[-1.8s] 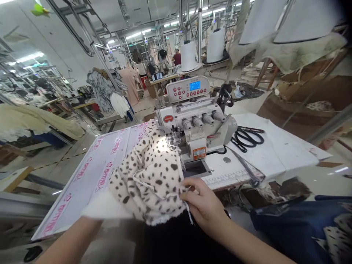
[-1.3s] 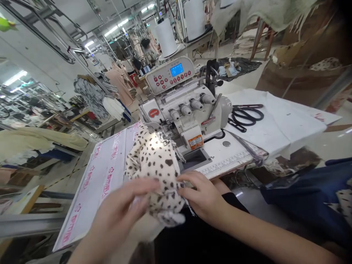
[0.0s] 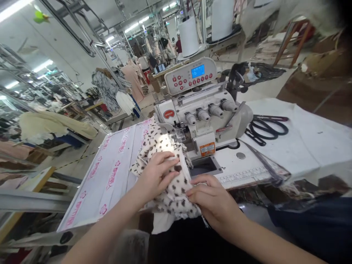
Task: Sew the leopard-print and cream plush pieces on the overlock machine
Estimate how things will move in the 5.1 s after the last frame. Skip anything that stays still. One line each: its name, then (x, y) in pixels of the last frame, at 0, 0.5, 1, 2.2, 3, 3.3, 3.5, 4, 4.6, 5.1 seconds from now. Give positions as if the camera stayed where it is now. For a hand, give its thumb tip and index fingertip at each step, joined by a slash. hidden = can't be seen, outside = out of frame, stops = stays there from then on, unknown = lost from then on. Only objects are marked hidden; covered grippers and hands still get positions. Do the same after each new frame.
leopard-print and cream plush hood: (164, 170) (162, 174) (161, 178) (156, 162) (160, 167) (162, 167) (164, 168) (164, 168) (163, 172) (164, 181)
left hand: (176, 171)/(181, 161) (177, 168)/(179, 157) (173, 166)/(175, 160) (163, 180)/(160, 174) (144, 170)/(139, 163) (162, 188)/(159, 185) (171, 184)/(174, 185) (164, 192)/(163, 180) (186, 221)/(186, 221) (178, 154)/(178, 154)
right hand: (198, 195)/(191, 205) (191, 178)/(184, 184) (192, 179)/(184, 185) (196, 175)/(190, 167) (172, 185)/(171, 178) (181, 193)/(178, 187) (178, 196)/(176, 187) (184, 195)/(180, 194) (187, 195)/(191, 208) (178, 197)/(187, 203)

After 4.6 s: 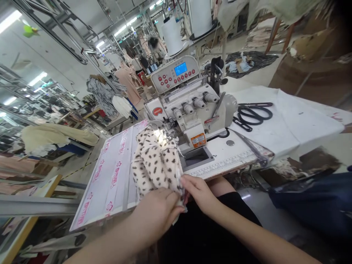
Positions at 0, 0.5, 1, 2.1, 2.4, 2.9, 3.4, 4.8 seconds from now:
leopard-print and cream plush hood: (157, 164) (159, 173) (160, 172) (158, 165) (156, 168) (155, 164) (157, 167) (159, 163)
left hand: (179, 203)/(180, 203) (169, 147)/(170, 147) (172, 152)/(174, 151) (153, 184)/(156, 179) (168, 206)/(170, 197) (180, 183)/(176, 157) (166, 171)/(172, 156) (166, 163)/(172, 154)
right hand: (179, 181)/(184, 192) (173, 185)/(182, 189) (178, 193)/(187, 202) (180, 177)/(183, 176) (183, 172)/(182, 179) (176, 184)/(189, 195) (176, 176)/(177, 176) (180, 170)/(178, 168)

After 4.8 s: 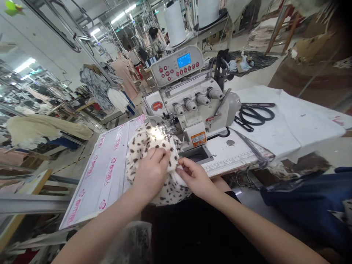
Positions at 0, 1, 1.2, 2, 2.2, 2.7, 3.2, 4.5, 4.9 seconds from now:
leopard-print and cream plush hood: (157, 163) (154, 166) (154, 166) (156, 167) (157, 167) (155, 169) (155, 180) (159, 171) (156, 167)
left hand: (164, 162)/(170, 153) (165, 157)/(171, 149) (164, 152)/(169, 145) (160, 143)/(163, 144) (159, 138)/(161, 142) (175, 225)/(168, 208) (169, 236)/(179, 234) (161, 151)/(164, 146) (158, 143)/(163, 140)
right hand: (179, 170)/(176, 168) (174, 173)/(188, 179) (172, 167)/(186, 173) (172, 161)/(183, 165) (170, 164)/(178, 168) (186, 212)/(188, 186) (185, 237)/(181, 217) (179, 173)/(192, 179) (174, 164)/(188, 169)

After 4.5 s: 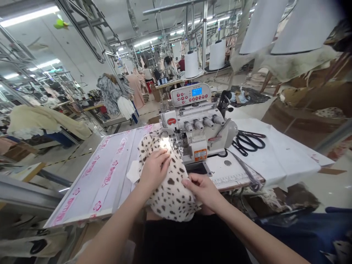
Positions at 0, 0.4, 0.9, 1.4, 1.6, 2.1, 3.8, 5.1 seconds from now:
leopard-print and cream plush hood: (166, 176) (163, 172) (162, 170) (155, 178) (152, 183) (153, 187) (156, 178) (155, 158)
left hand: (170, 158)/(172, 155) (168, 151)/(171, 150) (164, 175)/(167, 167) (164, 237)/(172, 226) (164, 244)/(173, 241) (165, 249)/(174, 244) (139, 178)/(147, 170) unknown
right hand: (184, 180)/(194, 188) (180, 172)/(192, 178) (180, 207)/(182, 210) (183, 240)/(170, 244) (183, 246)/(169, 251) (183, 243)/(176, 248) (198, 249)/(189, 259) (190, 188)/(184, 192)

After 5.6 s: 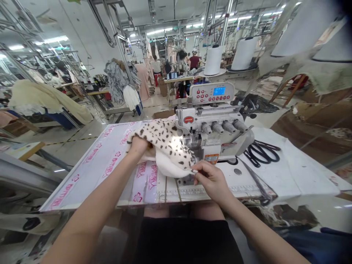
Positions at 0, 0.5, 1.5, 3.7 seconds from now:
leopard-print and cream plush hood: (163, 147) (161, 141) (156, 141) (102, 182)
right hand: (195, 172)/(193, 175) (191, 160)/(190, 160) (194, 162)/(188, 163) (201, 183)/(201, 182)

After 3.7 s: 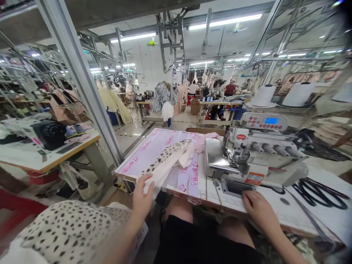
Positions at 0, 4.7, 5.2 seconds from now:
leopard-print and cream plush hood: (169, 161) (170, 164) (175, 177)
left hand: (153, 181)/(151, 176) (164, 157)/(176, 152) unknown
right hand: (243, 195)/(242, 195) (193, 193)/(184, 183) (212, 166)/(210, 169)

